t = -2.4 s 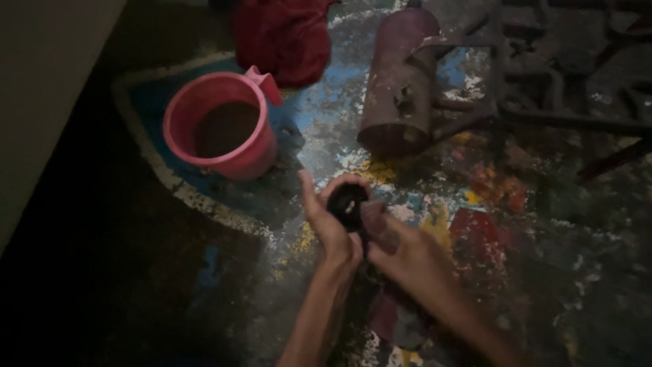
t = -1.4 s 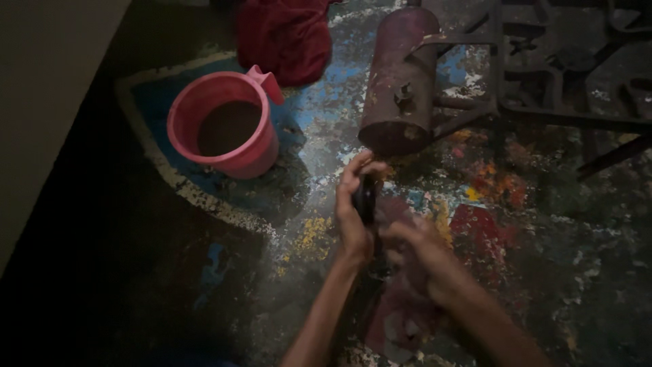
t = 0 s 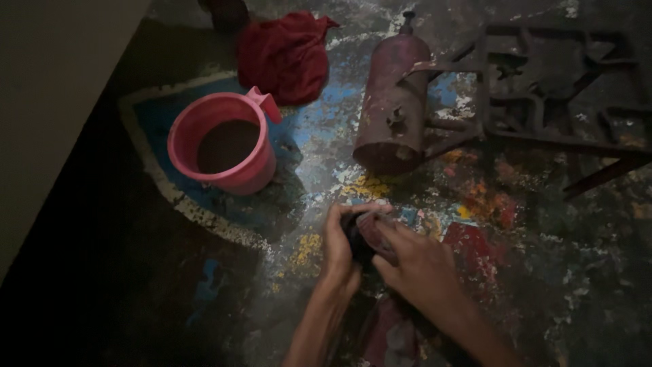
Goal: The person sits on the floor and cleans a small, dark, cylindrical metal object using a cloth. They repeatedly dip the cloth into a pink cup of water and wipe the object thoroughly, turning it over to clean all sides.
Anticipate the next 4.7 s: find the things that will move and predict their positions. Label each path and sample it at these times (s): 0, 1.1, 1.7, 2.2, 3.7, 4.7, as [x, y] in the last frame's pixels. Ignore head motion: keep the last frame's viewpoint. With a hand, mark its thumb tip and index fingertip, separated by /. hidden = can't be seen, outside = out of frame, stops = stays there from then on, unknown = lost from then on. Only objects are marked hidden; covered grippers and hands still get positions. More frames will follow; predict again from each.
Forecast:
small round black metal part: [356, 233] [346, 235] [347, 234] [351, 223] [371, 209] [392, 217]
faded maroon cleaning cloth: [377, 239] [376, 247] [370, 241] [379, 244] [404, 230] [409, 238]
left hand: [337, 206]/[376, 205] [289, 213]/[350, 215] [306, 188]/[356, 216] [321, 195]/[340, 189] [341, 190]/[369, 175] [370, 200]/[374, 198]
right hand: [377, 261]/[378, 220] [364, 266]/[368, 241] [371, 264]/[379, 222] [368, 266]/[376, 233] [384, 241]/[386, 225] [389, 236]/[397, 218]

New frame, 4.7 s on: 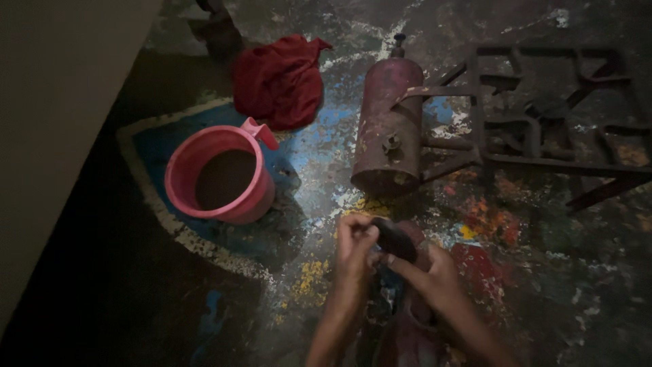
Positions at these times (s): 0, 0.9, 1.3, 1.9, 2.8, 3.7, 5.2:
small round black metal part: [393, 240] [369, 238] [373, 255] [352, 260] [366, 257] [364, 247] [351, 244]
faded maroon cleaning cloth: [412, 260] [384, 270] [394, 259] [383, 267] [395, 258] [396, 252] [382, 255]
left hand: [369, 227]/[374, 222] [347, 224]/[374, 223] [360, 221]/[375, 262] [300, 239]/[365, 238] [324, 207]/[385, 221] [341, 228]/[376, 214] [325, 212]/[358, 221]
right hand: [391, 259]/[398, 239] [388, 294]/[386, 270] [393, 280]/[385, 248] [378, 289]/[380, 266] [377, 286]/[393, 240] [381, 277]/[386, 252] [379, 289]/[382, 260]

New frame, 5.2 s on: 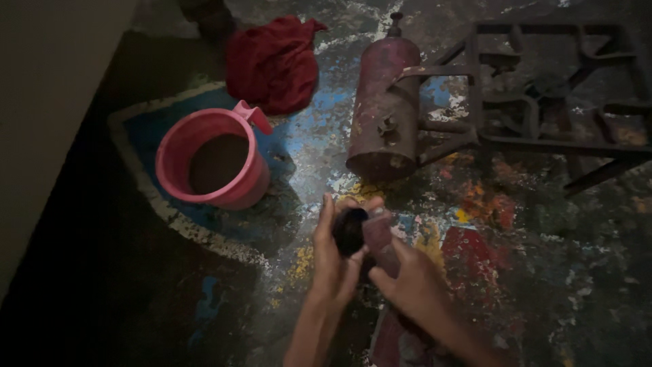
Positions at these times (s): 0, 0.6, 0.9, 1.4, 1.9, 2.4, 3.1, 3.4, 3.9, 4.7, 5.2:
small round black metal part: [349, 230] [359, 238] [336, 233] [343, 236] [353, 225] [367, 245] [334, 233] [355, 226] [360, 241] [348, 240] [361, 243]
faded maroon cleaning cloth: [381, 243] [388, 246] [368, 264] [374, 248] [377, 265] [389, 243] [374, 274] [399, 251] [390, 241] [377, 246] [389, 243]
left hand: [323, 198]/[357, 207] [336, 207]/[364, 211] [310, 207]/[329, 203] [322, 204]/[357, 216] [336, 210]/[363, 215] [353, 217]/[381, 220] [313, 222]/[342, 209] [327, 209]/[361, 203] [348, 214]/[371, 209] [313, 204]/[352, 212] [339, 219]/[372, 201]
right hand: [378, 275]/[381, 247] [382, 269]/[389, 241] [364, 290]/[365, 265] [386, 272]/[372, 244] [382, 283]/[371, 265] [404, 264]/[387, 230] [374, 294]/[368, 282] [402, 260]/[398, 258] [390, 266]/[386, 223] [375, 279]/[376, 252] [382, 269]/[380, 244]

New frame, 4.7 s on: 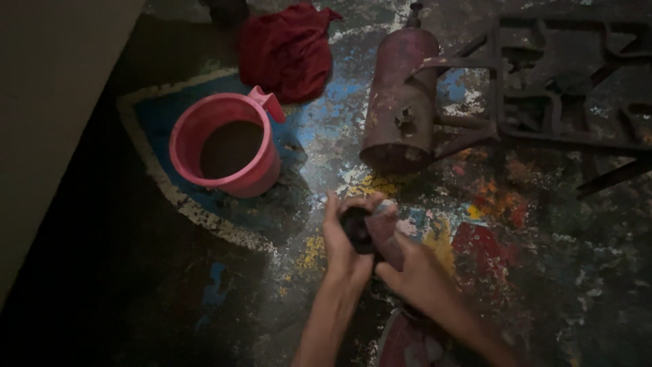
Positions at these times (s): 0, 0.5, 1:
small round black metal part: [358, 229] [371, 233] [354, 222]
faded maroon cleaning cloth: [385, 238] [397, 234] [393, 255]
left hand: [323, 192]/[363, 202] [349, 208]/[382, 192] [338, 206]/[360, 182]

